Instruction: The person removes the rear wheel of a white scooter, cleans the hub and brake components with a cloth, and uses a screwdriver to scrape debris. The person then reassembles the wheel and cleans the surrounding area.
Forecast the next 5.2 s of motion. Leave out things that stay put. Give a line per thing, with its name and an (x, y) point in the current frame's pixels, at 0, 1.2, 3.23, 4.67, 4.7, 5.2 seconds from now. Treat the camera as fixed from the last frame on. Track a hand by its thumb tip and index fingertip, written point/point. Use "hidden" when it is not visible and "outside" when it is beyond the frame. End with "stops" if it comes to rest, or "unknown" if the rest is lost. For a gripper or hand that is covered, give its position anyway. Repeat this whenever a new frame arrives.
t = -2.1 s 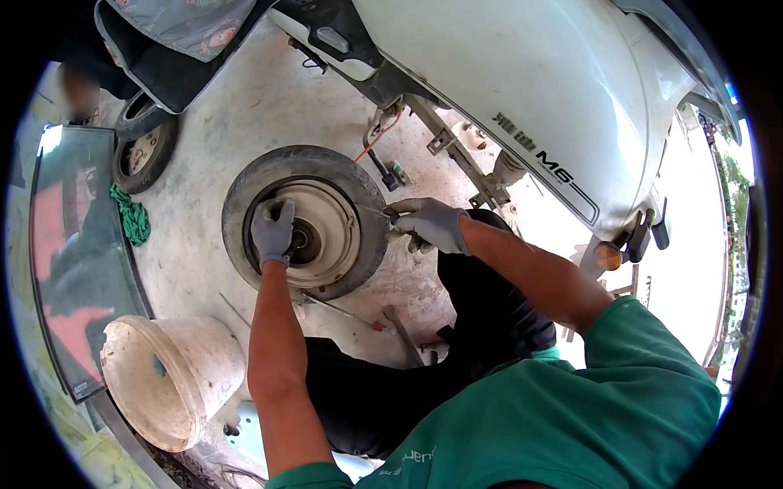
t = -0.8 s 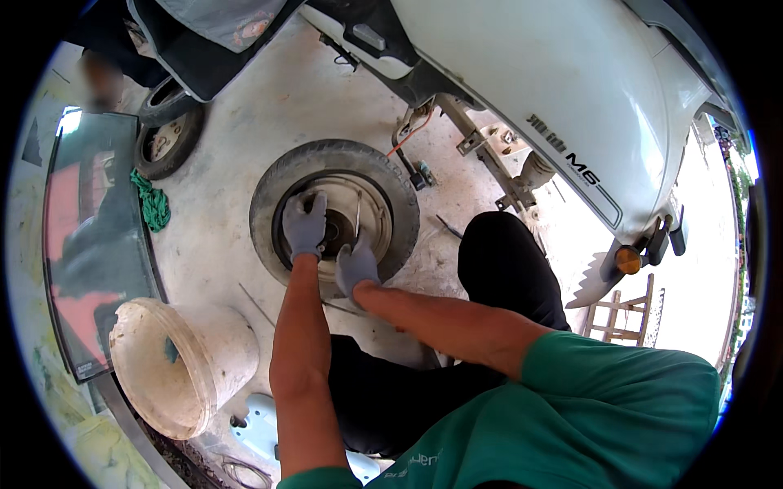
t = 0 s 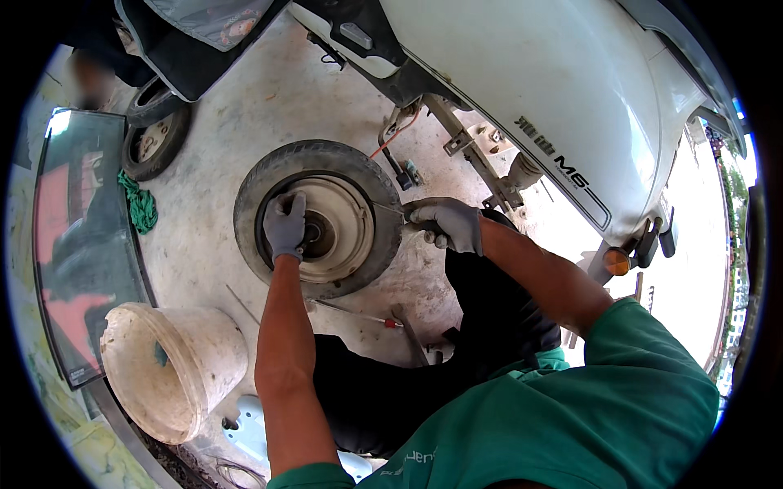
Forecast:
dark blue-handled screwdriver: (403, 214) (369, 230) (363, 182) (353, 254) (362, 243) (399, 203)
left hand: (300, 194)/(293, 197) (305, 198)/(293, 198) (335, 220)/(297, 219) (330, 218)/(295, 221) stops
right hand: (415, 215)/(404, 216) (363, 257)/(375, 227) (369, 195)/(373, 201) (367, 270)/(358, 239) (371, 270)/(362, 239) (406, 208)/(399, 204)

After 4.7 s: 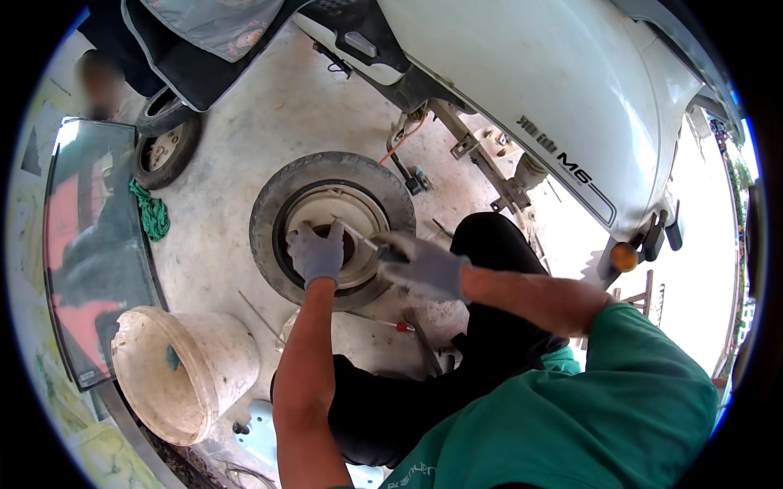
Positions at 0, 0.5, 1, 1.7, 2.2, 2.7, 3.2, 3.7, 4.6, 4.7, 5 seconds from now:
dark blue-handled screwdriver: (373, 246) (409, 207) (398, 213) (376, 237) (379, 321) (419, 233) (418, 233) (386, 262) (396, 297) (403, 294) (414, 218)
right hand: (382, 272)/(373, 242) (416, 211)/(409, 208) (399, 218)/(395, 225) (362, 244)/(375, 241) (383, 350)/(385, 345) (426, 245)/(416, 238) (428, 234)/(423, 237) (377, 269)/(378, 268) (388, 324)/(378, 312) (404, 310)/(398, 290) (403, 231)/(399, 236)

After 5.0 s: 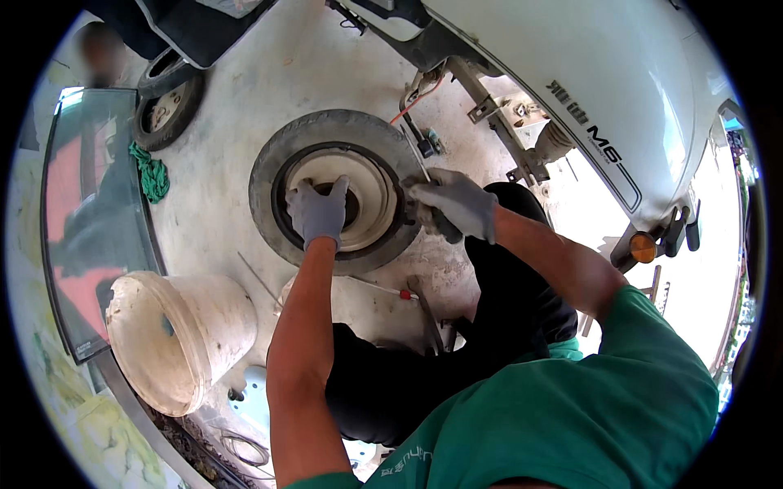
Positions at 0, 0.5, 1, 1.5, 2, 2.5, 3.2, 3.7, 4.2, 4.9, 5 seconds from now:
black rubber tire: (335, 126) (346, 125) (367, 111) (378, 108) (396, 184) (361, 176) (416, 125) (440, 151) (446, 164) (447, 149) (449, 150)
metal wheel rim with hub motor: (339, 199) (344, 199) (369, 182) (384, 185) (430, 199) (402, 195) (374, 149) (387, 151) (409, 177) (400, 154) (400, 155)
dark blue-handled screwdriver: (427, 180) (404, 151) (423, 151) (399, 140) (430, 152) (401, 107) (476, 95) (418, 109) (434, 111) (367, 165) (376, 170)
left hand: (343, 180)/(307, 184) (307, 172)/(298, 172) (279, 172)/(293, 166) (291, 153)/(307, 162) (378, 162)/(374, 172) (313, 126)/(331, 134) (438, 143)/(377, 115) (473, 155)/(431, 118) (420, 142)/(400, 107) (350, 190)/(352, 161) (350, 196)/(357, 164)
right hand: (414, 193)/(410, 198) (393, 164)/(399, 159) (420, 158)/(423, 152) (391, 151)/(384, 150) (421, 156)/(400, 177) (389, 105)/(363, 123) (461, 101)/(442, 112) (423, 90)/(420, 81) (437, 88)/(421, 86) (439, 94)/(426, 96) (441, 93)/(427, 95)

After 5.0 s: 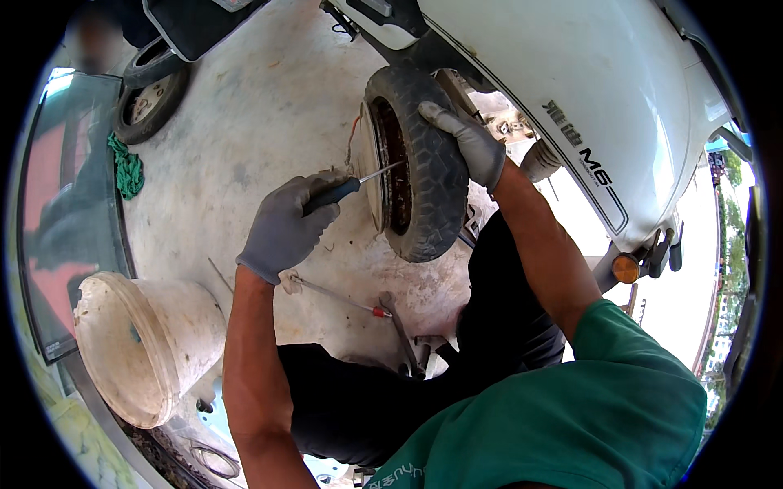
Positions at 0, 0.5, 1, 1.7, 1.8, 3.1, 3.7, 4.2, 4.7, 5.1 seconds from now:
black rubber tire: (431, 165) (433, 163) (434, 163) (433, 161) (434, 158) (354, 122) (349, 126) (342, 141) (345, 149) (350, 154)
metal wheel rim with hub motor: (380, 169) (382, 168) (382, 166) (379, 167) (379, 166) (316, 167) (309, 166) stops
left hand: (326, 209)/(335, 176) (328, 199)/(339, 171) (335, 206)/(344, 173) (335, 202)/(343, 176) (337, 197)/(345, 176) (425, 154)/(411, 166) (381, 135)/(369, 136) (344, 166)/(337, 191) (349, 206)/(352, 198) (366, 202)/(369, 211)
right hand: (427, 106)/(412, 107) (434, 106)/(419, 108) (433, 105)/(420, 105) (438, 102)/(421, 102) (437, 102)/(421, 102) (380, 133)/(366, 126) (378, 120)/(368, 128) (357, 124)/(374, 127) (357, 144)/(377, 151) (348, 151)/(385, 176)

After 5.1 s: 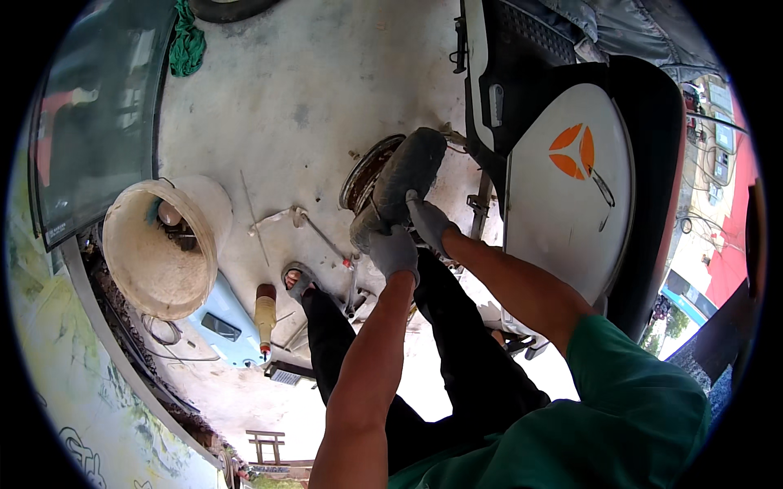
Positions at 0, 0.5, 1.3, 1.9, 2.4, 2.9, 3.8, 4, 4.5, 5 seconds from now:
black rubber tire: (401, 183) (401, 189) (385, 204) (396, 209) (391, 210) (401, 208) (413, 190) (401, 185) (393, 196) (382, 213)
metal wheel rim with hub motor: (368, 174) (369, 179) (358, 195) (369, 192) (364, 191) (373, 188) (382, 175) (369, 167) (364, 175) (361, 176)
dark blue-handled screwdriver: hidden (387, 212) (387, 235) (410, 224) (400, 226) (399, 227) (398, 221) (392, 217) (403, 195) (388, 175)
long red-handled screwdriver: (332, 246) (332, 246) (332, 246) (332, 246) (326, 234) (333, 251) (395, 236) (386, 229) (396, 226) (394, 221)
left hand: (394, 222)/(390, 222) (412, 223)/(400, 227) (373, 239)/(400, 241) (398, 254)/(423, 257) (345, 241)/(338, 248) (343, 273)/(341, 259) (413, 252)/(414, 253) (403, 239)/(404, 240) (411, 231)/(416, 234) (414, 228)/(418, 230)
right hand: (405, 194)/(412, 207) (384, 220)/(398, 228) (372, 220)/(387, 230) (400, 227)/(403, 233) (393, 233)/(395, 242) (389, 234)/(391, 243) (398, 236)/(410, 239) (395, 231)/(414, 226) (419, 209)/(420, 197) (421, 187)/(417, 178)

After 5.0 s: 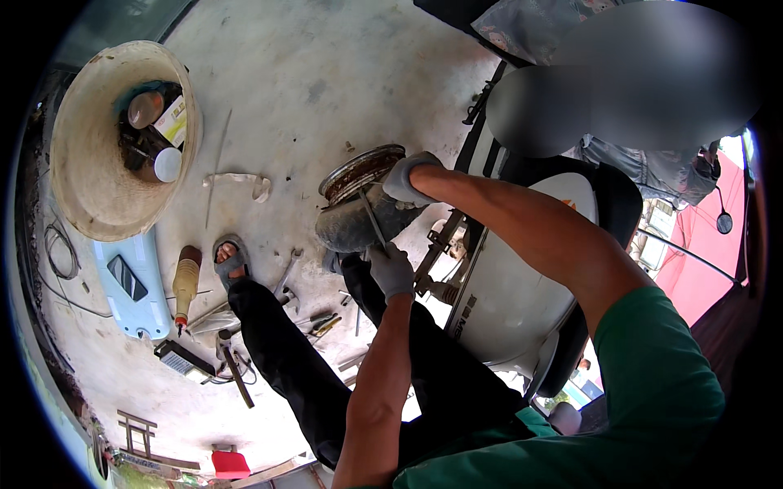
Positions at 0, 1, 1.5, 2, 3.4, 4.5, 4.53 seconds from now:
black rubber tire: (365, 218) (379, 197) (372, 195) (377, 194) (375, 203) (390, 210) (390, 211)
dark blue-handled screwdriver: (387, 185) (385, 197) (376, 194) (382, 191) (373, 194) (386, 206) (388, 207)
long red-handled screwdriver: (377, 229) (372, 218) (325, 214) (351, 220) (318, 222) (277, 256) (275, 257)
left hand: (387, 243)/(388, 247) (380, 243)/(381, 248) (322, 234)/(324, 244) (356, 244)/(363, 253) (314, 240)/(318, 259) (275, 279)/(276, 292) (271, 280)/(272, 291)
right hand: (414, 207)/(411, 198) (390, 220)/(386, 205) (381, 218)/(378, 205) (389, 218)/(384, 202) (374, 210)/(364, 189) (380, 242)/(379, 213) (380, 242)/(378, 215)

